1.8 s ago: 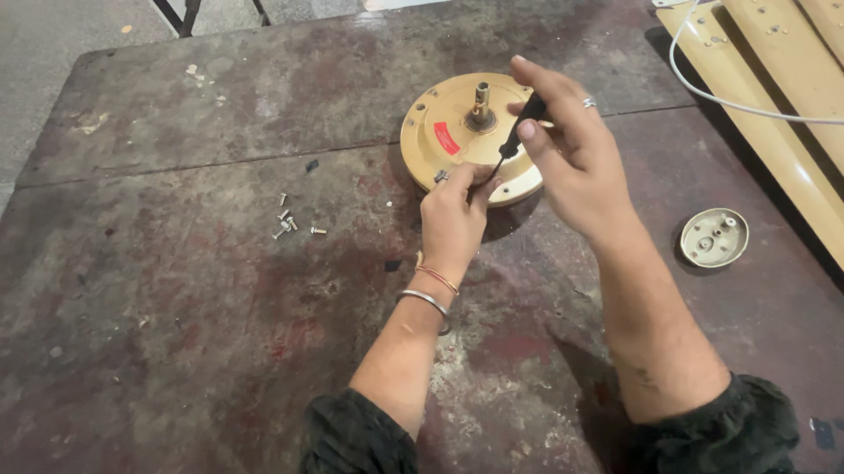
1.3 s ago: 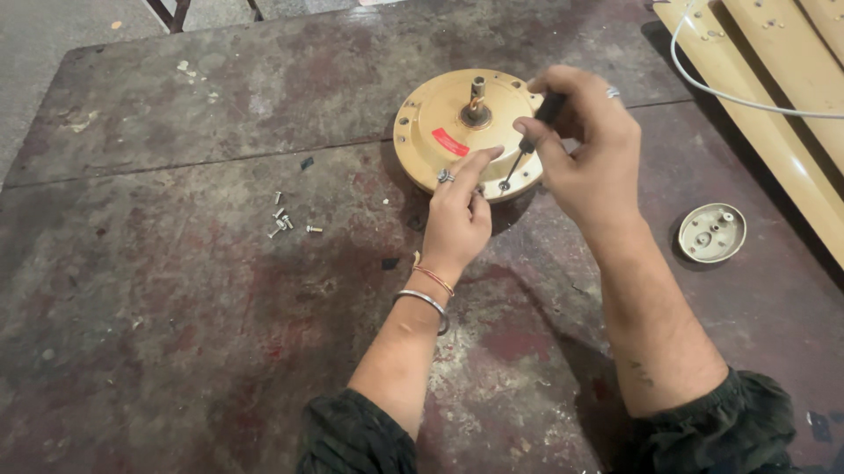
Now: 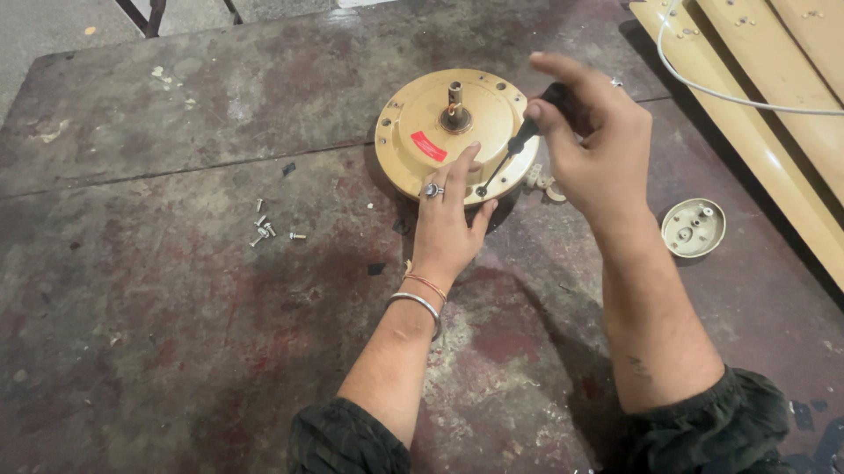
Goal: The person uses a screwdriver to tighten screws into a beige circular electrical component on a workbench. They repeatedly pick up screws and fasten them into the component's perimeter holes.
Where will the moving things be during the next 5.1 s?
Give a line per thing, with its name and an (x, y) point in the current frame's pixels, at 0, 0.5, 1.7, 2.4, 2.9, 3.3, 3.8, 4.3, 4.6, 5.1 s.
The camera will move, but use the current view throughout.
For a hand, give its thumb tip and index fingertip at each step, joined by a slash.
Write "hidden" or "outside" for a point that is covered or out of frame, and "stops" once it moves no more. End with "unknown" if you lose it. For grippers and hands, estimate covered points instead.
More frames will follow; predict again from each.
right hand: (535, 110)/(538, 65) (525, 108)/(529, 83) (543, 96)/(538, 73) (524, 117)/(523, 75) (537, 110)/(537, 62) (527, 110)/(532, 65) (532, 112)/(527, 74) (537, 106)/(535, 77) (535, 115)/(528, 72) (536, 108)/(538, 58)

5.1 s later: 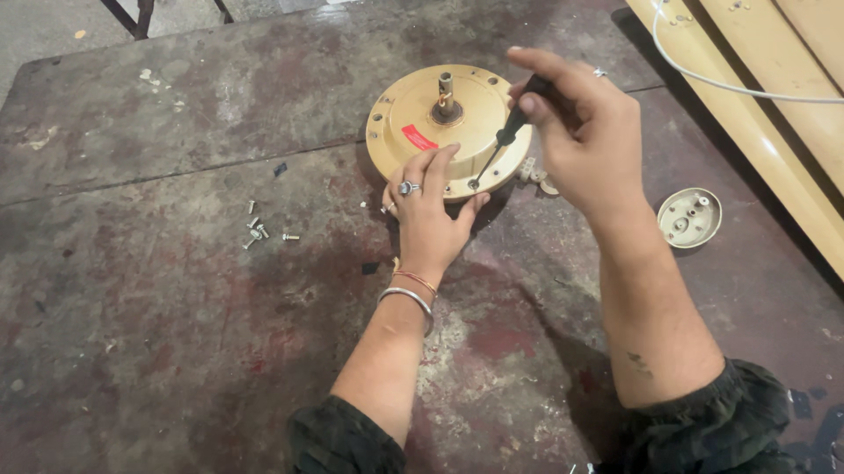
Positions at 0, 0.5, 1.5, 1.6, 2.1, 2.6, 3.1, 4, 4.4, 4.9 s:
black-handled screwdriver: (509, 132) (502, 134) (482, 137) (479, 140) (482, 136) (488, 141) (482, 144) (481, 142) (475, 148) (492, 144)
small metal screw: (473, 184) (472, 184) (465, 187) (464, 188) (466, 187) (468, 186) hidden hidden hidden (454, 192)
left hand: (484, 199)/(457, 152) (488, 196)/(475, 170) (481, 185)/(470, 156) (485, 185)/(466, 152) (471, 181)/(464, 167) (484, 180)/(475, 164) (470, 183)/(475, 160) (473, 177)/(465, 172) (472, 179)/(476, 166) (483, 216)/(431, 145)
right hand: (522, 100)/(522, 49) (498, 110)/(507, 73) (468, 136)/(474, 69) (456, 137)/(473, 76) (488, 125)/(474, 70) (471, 127)/(496, 95) (469, 142)/(461, 84) (462, 158)/(467, 93) (485, 159)/(451, 93) (488, 132)/(511, 84)

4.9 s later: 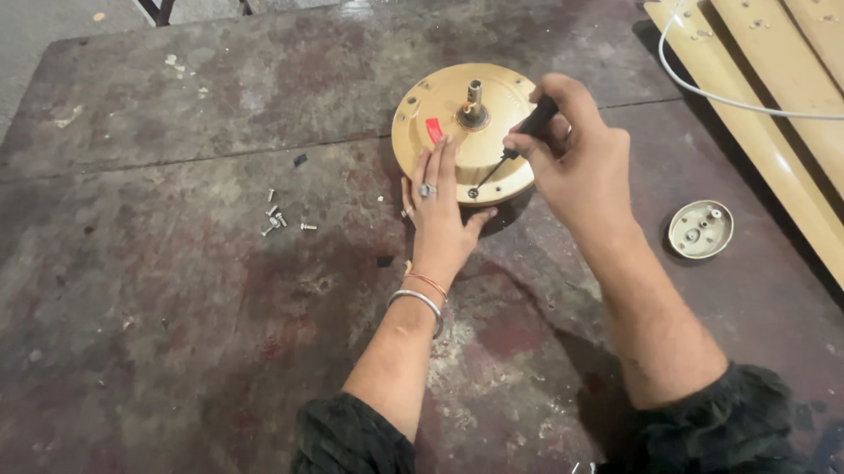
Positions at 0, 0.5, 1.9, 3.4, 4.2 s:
black-handled screwdriver: (514, 147) (510, 164) (516, 176) (512, 184) (493, 191)
right hand: (511, 135)/(538, 90) (554, 158)/(530, 141) (554, 181)/(556, 172) (547, 194)/(560, 193) (524, 196)/(540, 186)

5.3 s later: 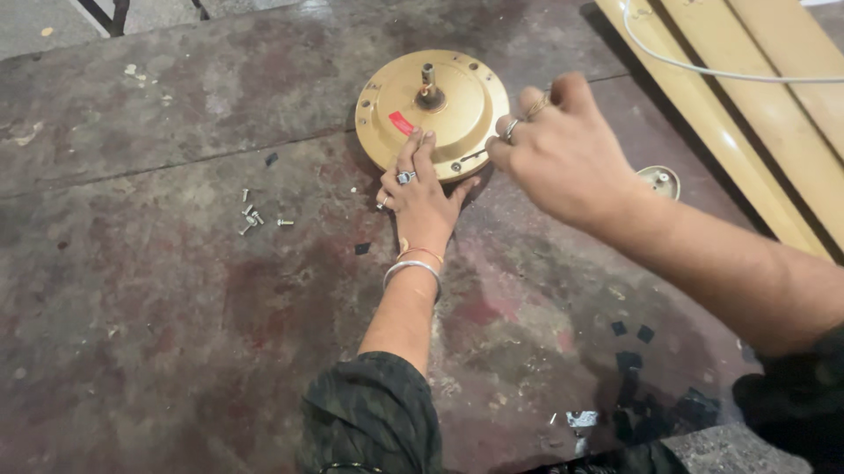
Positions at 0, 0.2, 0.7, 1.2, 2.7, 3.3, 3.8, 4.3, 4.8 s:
black-handled screwdriver: (487, 150) (480, 151) (477, 145) (478, 127) (468, 117) (458, 108) (455, 115) (466, 112) (466, 107)
beige circular fan motor housing: (431, 115) (432, 113) (431, 114) (432, 116) (440, 115) (441, 106) (448, 106) (440, 104) (440, 104)
left hand: (476, 184)/(428, 136) (477, 184)/(429, 135) (478, 182)/(430, 135) (479, 183)/(432, 136) (466, 153)/(454, 161) (459, 149)/(463, 137) (454, 145)/(446, 121) (455, 143)/(461, 131) (469, 142)/(459, 138)
right hand: (517, 155)/(514, 151) (508, 153)/(504, 150) (501, 145)/(509, 146) (502, 125)/(483, 107) (460, 98)/(499, 93) (465, 125)/(450, 100) (439, 145)/(469, 115) (472, 109)/(445, 74) (438, 112)/(484, 88)

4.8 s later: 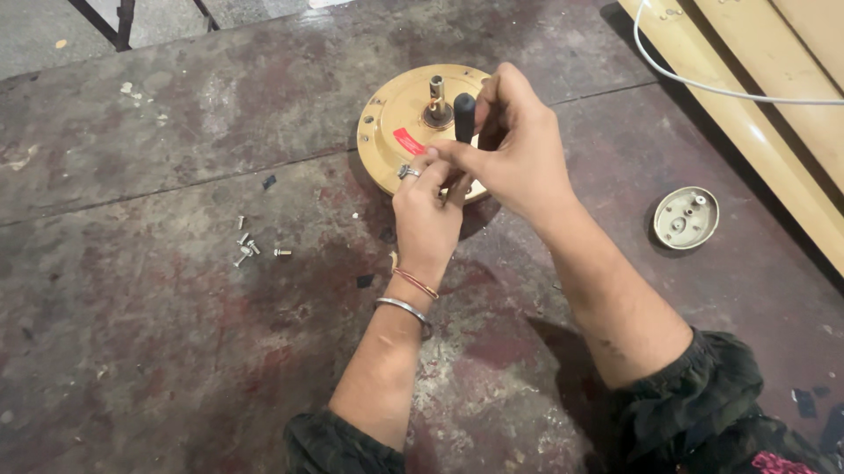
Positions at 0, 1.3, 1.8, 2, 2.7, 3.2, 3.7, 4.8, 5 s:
black-handled screwdriver: (464, 137) (469, 132) (473, 122) (476, 125) (480, 131) (474, 125) (478, 126) (477, 131) (455, 127)
left hand: (470, 173)/(458, 169) (468, 171)/(468, 156) (471, 166)/(466, 154) (464, 170)/(471, 156) (470, 175)/(473, 163) (476, 169)/(461, 158) (470, 170)/(470, 151) (476, 171)/(465, 161) (462, 173)/(467, 158)
right hand: (432, 145)/(482, 118) (470, 137)/(464, 104) (447, 137)/(494, 85) (475, 141)/(458, 74) (471, 146)/(455, 94) (444, 138)/(487, 100) (468, 127)/(472, 88) (449, 142)/(485, 92) (468, 129)/(463, 71)

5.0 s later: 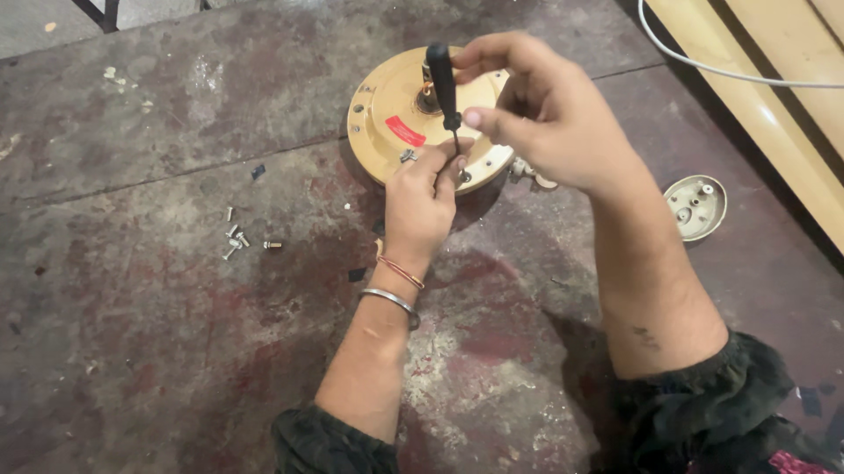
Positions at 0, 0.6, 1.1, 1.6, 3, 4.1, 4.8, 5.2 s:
black-handled screwdriver: (451, 115) (481, 113) (478, 125) (458, 125) (485, 126) (471, 121) (477, 113) (471, 121)
left hand: (459, 163)/(465, 147) (480, 161)/(466, 145) (457, 177)/(473, 139) (466, 161)/(463, 147) (480, 170)/(470, 151) (475, 160)/(456, 142) (484, 166)/(454, 121) (467, 167)/(460, 132)
right hand: (465, 115)/(459, 53) (434, 120)/(463, 61) (479, 115)/(465, 70) (454, 109)/(474, 52) (443, 118)/(481, 85) (441, 124)/(493, 73) (455, 113)/(474, 60) (468, 121)/(448, 58)

